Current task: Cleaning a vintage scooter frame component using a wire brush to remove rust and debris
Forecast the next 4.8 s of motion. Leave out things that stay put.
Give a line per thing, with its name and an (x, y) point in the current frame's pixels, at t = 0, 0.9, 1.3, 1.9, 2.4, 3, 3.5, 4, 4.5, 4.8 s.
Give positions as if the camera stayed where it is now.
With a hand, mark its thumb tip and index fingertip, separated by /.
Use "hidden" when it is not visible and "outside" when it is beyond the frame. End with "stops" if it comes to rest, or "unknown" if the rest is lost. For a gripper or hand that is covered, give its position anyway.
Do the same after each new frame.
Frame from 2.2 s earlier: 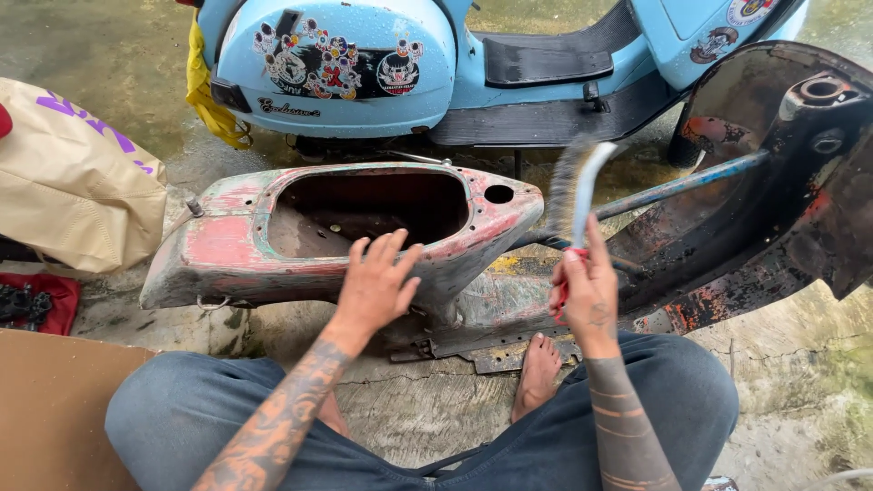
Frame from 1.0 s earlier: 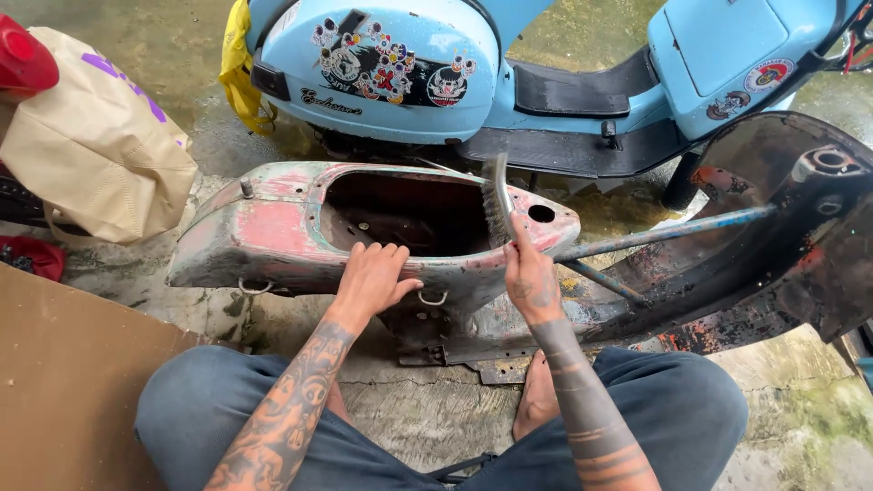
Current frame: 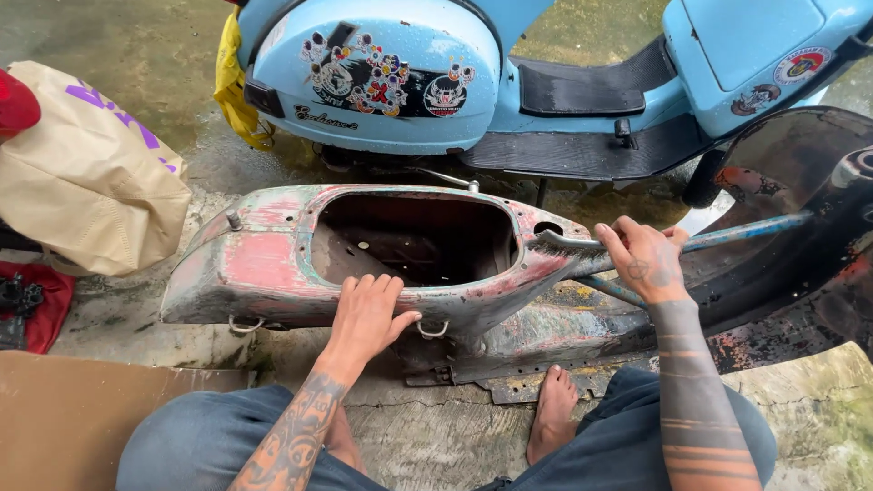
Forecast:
wire brush with red handle: (600, 247) (571, 260) (589, 253) (466, 324) (446, 353) (469, 284) (506, 266) (457, 290) (418, 332) (429, 281)
left hand: (415, 318)/(396, 296) (419, 318)/(399, 295) (379, 311)/(362, 281) (372, 308)/(350, 289) stops
right hand: (599, 227)/(612, 240) (568, 236)/(593, 235) (595, 273)/(593, 257) (468, 353)/(475, 312) (444, 373)/(452, 336) (464, 306)/(452, 272) (497, 282)/(517, 238) (451, 320)/(466, 277) (419, 363)/(419, 324) (423, 307)/(437, 263)

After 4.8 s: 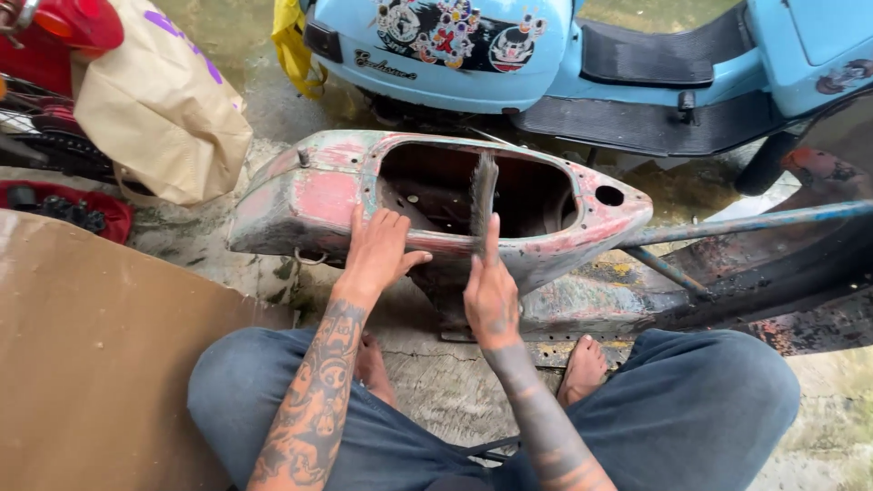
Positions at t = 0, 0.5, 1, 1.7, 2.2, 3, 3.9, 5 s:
wire brush with red handle: (484, 235) (511, 288) (655, 221) (633, 269) (536, 302) (514, 306) (526, 276) (519, 277)
left hand: (425, 260)/(404, 235) (424, 259)/(401, 233) (426, 259)/(402, 230) (520, 262)/(489, 237) (425, 239)/(402, 235) (435, 259)/(406, 240) (434, 257)/(408, 242) (440, 256)/(410, 248)
right hand: (475, 260)/(494, 217) (507, 318)/(521, 283) (656, 228)/(665, 188) (632, 278)/(630, 262) (536, 305)/(531, 301) (510, 309)/(512, 318) (518, 284)/(521, 295) (517, 288)/(526, 295)

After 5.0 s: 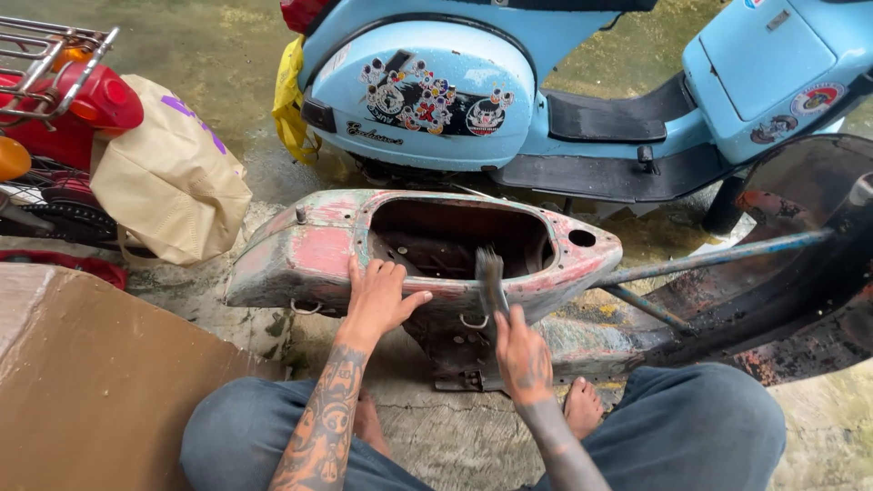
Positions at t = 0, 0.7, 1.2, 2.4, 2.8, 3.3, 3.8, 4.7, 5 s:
wire brush with red handle: (501, 308) (494, 313) (523, 331) (511, 307) (534, 315) (565, 325) (554, 347) (580, 325) (539, 353)
right hand: (500, 319)/(509, 325) (490, 322)/(500, 330) (518, 340)/(527, 346) (504, 315)/(510, 324) (529, 320)/(528, 331) (558, 328)/(556, 339) (547, 346)/(544, 360) (574, 323)/(565, 336) (535, 345)/(525, 354)

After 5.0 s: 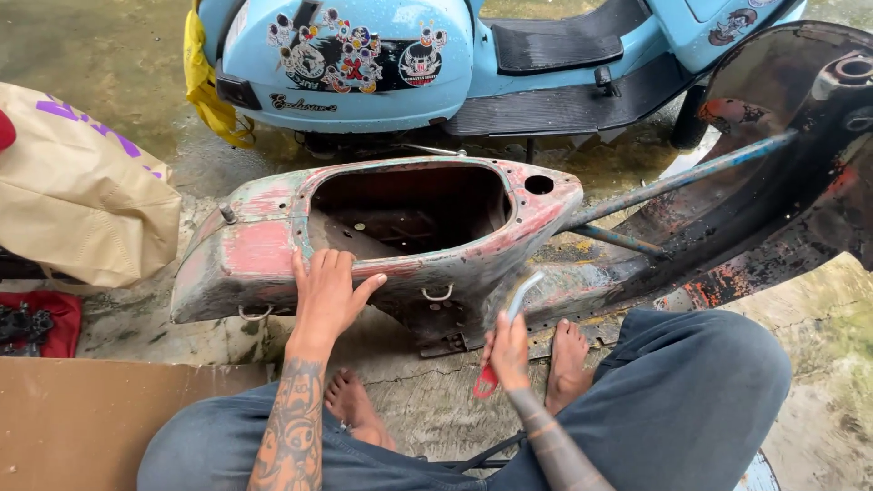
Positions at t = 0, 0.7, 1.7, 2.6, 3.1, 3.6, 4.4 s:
wire brush with red handle: (509, 319) (500, 309) (556, 247) (651, 214) (634, 232) (584, 227) (566, 227)
left hand: (382, 278)/(350, 265) (384, 280)/(352, 268) (382, 276)/(348, 263) (385, 283)/(364, 253) (488, 251)/(488, 218) (392, 271)/(370, 275) (402, 272)/(373, 283)
right hand: (504, 312)/(495, 323) (494, 313)/(489, 324) (546, 247)/(548, 254) (655, 200)/(643, 208) (656, 211)/(629, 221) (580, 230)/(578, 220) (560, 229)/(556, 226)

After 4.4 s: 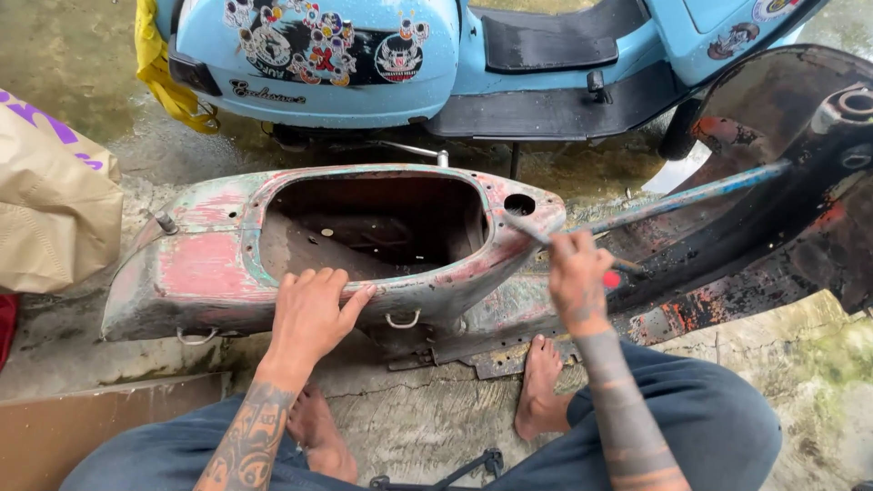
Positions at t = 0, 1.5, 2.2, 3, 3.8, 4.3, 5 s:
wire brush with red handle: (557, 245) (510, 272) (547, 258) (528, 265) (494, 269) (489, 304) (488, 302)
right hand: (550, 247)/(546, 243) (506, 274)/(503, 276) (539, 256)/(545, 263) (522, 265)/(530, 270) (486, 272)/(495, 277) (477, 307)/(495, 293) (482, 300)/(491, 291)

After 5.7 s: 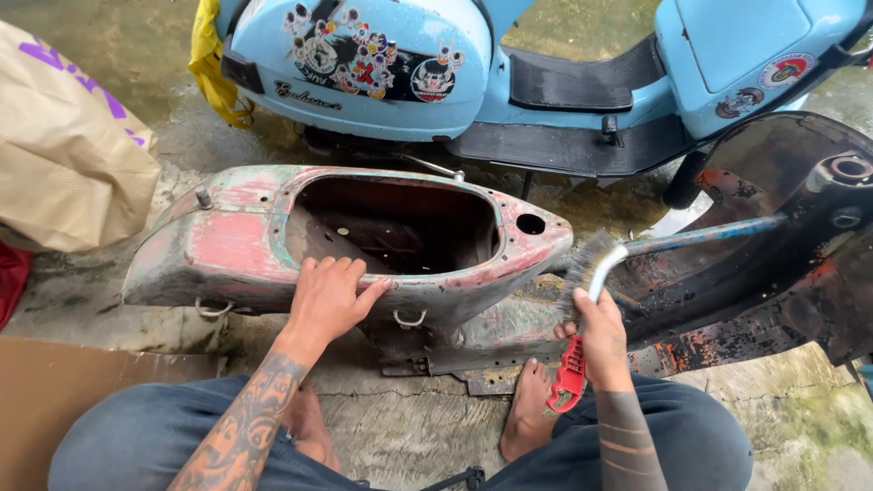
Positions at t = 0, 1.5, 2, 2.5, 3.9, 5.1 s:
wire brush with red handle: (589, 311) (497, 363) (494, 271) (503, 309) (492, 271) (500, 267)
right hand: (580, 291)/(575, 290) (491, 401)/(504, 361) (492, 298)/(495, 258) (503, 340)/(514, 298) (486, 299)/(498, 259) (490, 281)/(510, 246)

